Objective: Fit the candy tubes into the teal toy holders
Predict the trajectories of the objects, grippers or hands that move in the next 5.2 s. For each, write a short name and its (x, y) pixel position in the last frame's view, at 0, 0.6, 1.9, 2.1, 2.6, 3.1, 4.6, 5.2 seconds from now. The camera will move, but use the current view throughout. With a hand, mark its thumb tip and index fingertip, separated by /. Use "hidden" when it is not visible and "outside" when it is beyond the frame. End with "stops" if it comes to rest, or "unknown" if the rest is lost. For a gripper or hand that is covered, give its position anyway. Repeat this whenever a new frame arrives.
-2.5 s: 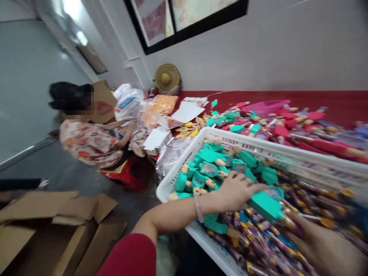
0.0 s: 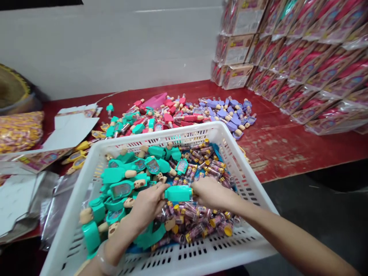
teal toy holder: (152, 165) (152, 165) (152, 165) (154, 166) (161, 162) (165, 177) (174, 210) (176, 211)
left hand: (163, 196)/(171, 188) (155, 192)/(166, 182) (162, 182)/(162, 178) (157, 173)/(149, 162) (166, 170)/(155, 160) (169, 183)/(164, 177) (175, 213)/(178, 204) (177, 212)/(173, 215)
right hand: (197, 195)/(196, 193) (190, 198)/(197, 195) (186, 190)/(186, 191) (185, 193)/(185, 194) (188, 192)/(185, 190) (184, 194)/(185, 192) (188, 210)/(187, 203) (191, 215)/(186, 204)

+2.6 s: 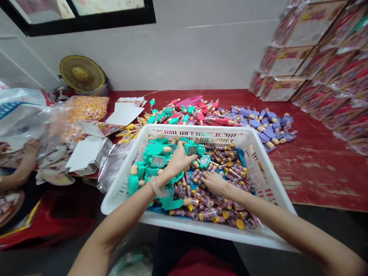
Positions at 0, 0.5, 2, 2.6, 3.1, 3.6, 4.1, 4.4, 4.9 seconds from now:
teal toy holder: (191, 149) (191, 161) (196, 187) (198, 188) (199, 187) (200, 179) (195, 188) (195, 189) (198, 183)
candy tube with yellow cap: hidden hidden (211, 187) (212, 188) (214, 188) (214, 180) (208, 187) (209, 187) (210, 183)
left hand: (195, 155)/(187, 145) (197, 164)/(191, 161) (199, 185)/(200, 183) (201, 184)/(196, 187) (202, 187)/(205, 183) (195, 181)/(201, 174) (202, 188)/(200, 189) (200, 188)/(197, 191) (202, 188)/(200, 180)
right hand: (206, 183)/(203, 181) (202, 184)/(202, 183) (208, 190)/(208, 184) (210, 193)/(207, 184) (209, 189)/(213, 196) (210, 177)/(218, 190) (209, 189)/(206, 184) (211, 191)/(206, 183) (208, 185)/(210, 190)

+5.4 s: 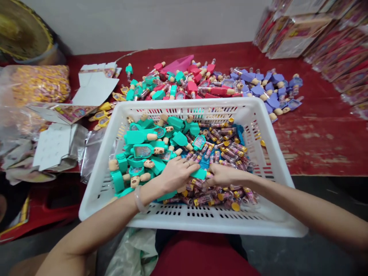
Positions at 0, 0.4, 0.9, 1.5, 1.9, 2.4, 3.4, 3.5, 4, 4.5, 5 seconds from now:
teal toy holder: (198, 173) (195, 170) (190, 148) hidden hidden hidden hidden hidden hidden hidden hidden
candy tube with yellow cap: (210, 176) (208, 173) (208, 143) hidden hidden hidden hidden hidden hidden hidden hidden
teal toy holder: (180, 139) (180, 139) (180, 139) (189, 145) (196, 149) (195, 164) (202, 180) (201, 180) (201, 176) (202, 176) (198, 170)
candy tube with yellow cap: hidden hidden hidden hidden (210, 156) (210, 161) hidden hidden (215, 172) (216, 174) (212, 168)
left hand: (193, 174)/(198, 169) (196, 180)/(196, 169) (188, 152)/(183, 147) (187, 144)/(187, 142) (189, 143)/(188, 139) (199, 174)/(192, 170) (206, 188)/(190, 187) (206, 187)/(189, 187) (206, 183)/(194, 184) (208, 184)/(196, 183) (202, 179)/(196, 179)
right hand: (203, 184)/(211, 183) (206, 176)/(211, 177) (221, 150)/(220, 141) (209, 166)/(206, 163) (205, 158)/(204, 155) (209, 162)/(210, 161) (216, 174)/(216, 176) (216, 174)/(216, 176) (215, 171)/(216, 171) (216, 173)/(217, 173) (212, 167)/(212, 165)

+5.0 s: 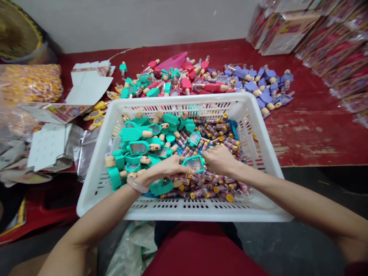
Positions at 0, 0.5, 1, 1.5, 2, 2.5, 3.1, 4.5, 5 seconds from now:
teal toy holder: (193, 164) (182, 132) (178, 87) (177, 93) stops
candy tube with yellow cap: (206, 162) (200, 134) (192, 100) hidden hidden hidden hidden hidden hidden
teal toy holder: (194, 139) (194, 139) (194, 139) (189, 137) (184, 136) (194, 152) (190, 153) (193, 161) (182, 135)
candy tube with yellow cap: hidden hidden hidden hidden (199, 145) (204, 146) (204, 150) (205, 157) (200, 130)
left hand: (196, 171)/(190, 173) (184, 142)/(178, 132) (169, 74)/(163, 74) (204, 146)/(204, 134) (176, 124)/(172, 131) (186, 142)/(177, 144) (193, 159)/(187, 154) (196, 168)/(187, 171) (183, 142)/(179, 137)
right hand: (207, 161)/(207, 159) (209, 143)/(205, 132) (206, 150)/(201, 148) (206, 155)/(204, 154) (200, 152)/(195, 145) (202, 148)/(203, 150) (203, 153)/(203, 151) (204, 159)/(204, 156) (207, 143)/(208, 136)

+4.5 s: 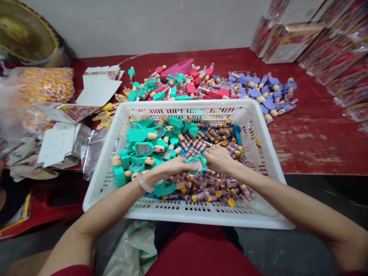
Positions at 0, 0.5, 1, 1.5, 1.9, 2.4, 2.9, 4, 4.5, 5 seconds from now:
teal toy holder: (195, 163) (185, 137) (165, 84) stops
candy tube with yellow cap: (208, 160) (204, 133) hidden hidden hidden hidden hidden hidden hidden hidden
teal toy holder: hidden hidden hidden (182, 145) (186, 158) (191, 166) (192, 174) (195, 166) (190, 161) (185, 165)
candy tube with yellow cap: hidden hidden hidden (207, 148) (199, 155) (204, 165) (206, 172) (206, 167) (204, 164) (200, 163)
left hand: (199, 170)/(189, 173) (187, 144)/(183, 139) (179, 151)/(179, 149) (190, 155)/(181, 142) (194, 170)/(191, 151) (194, 170)/(194, 160) (199, 172)/(194, 177) (189, 169)/(195, 162) (186, 167)/(190, 159) (188, 170)/(187, 164)
right hand: (206, 162)/(206, 160) (210, 146)/(211, 140) (207, 170)/(205, 172) (204, 153)/(202, 146) (197, 158)/(193, 153) (204, 164)/(203, 163) (206, 167)/(208, 170) (202, 175)/(208, 176) (198, 162)/(202, 171) (198, 163)/(196, 165)

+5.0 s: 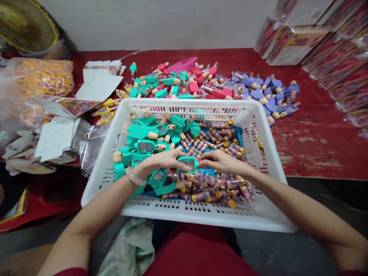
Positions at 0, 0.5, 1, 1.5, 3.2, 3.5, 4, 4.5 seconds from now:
teal toy holder: (187, 164) (191, 153) (188, 151) (190, 154) (201, 167) (197, 164) (194, 160) (194, 163)
candy tube with yellow cap: (202, 163) (208, 154) (207, 142) (211, 141) (212, 168) (208, 165) stops
left hand: (190, 169)/(189, 164) (191, 160)/(192, 149) (194, 158)/(193, 154) (195, 155)/(194, 160) (192, 168)/(197, 162) (196, 171)/(194, 164) (190, 163)/(193, 156) (191, 165)/(193, 158)
right hand: (200, 163)/(198, 165) (205, 148)/(205, 155) (207, 145)/(205, 145) (208, 144)/(209, 146) (202, 174)/(208, 174) (203, 169)/(207, 170) (202, 166)/(206, 167) (199, 173)/(206, 173)

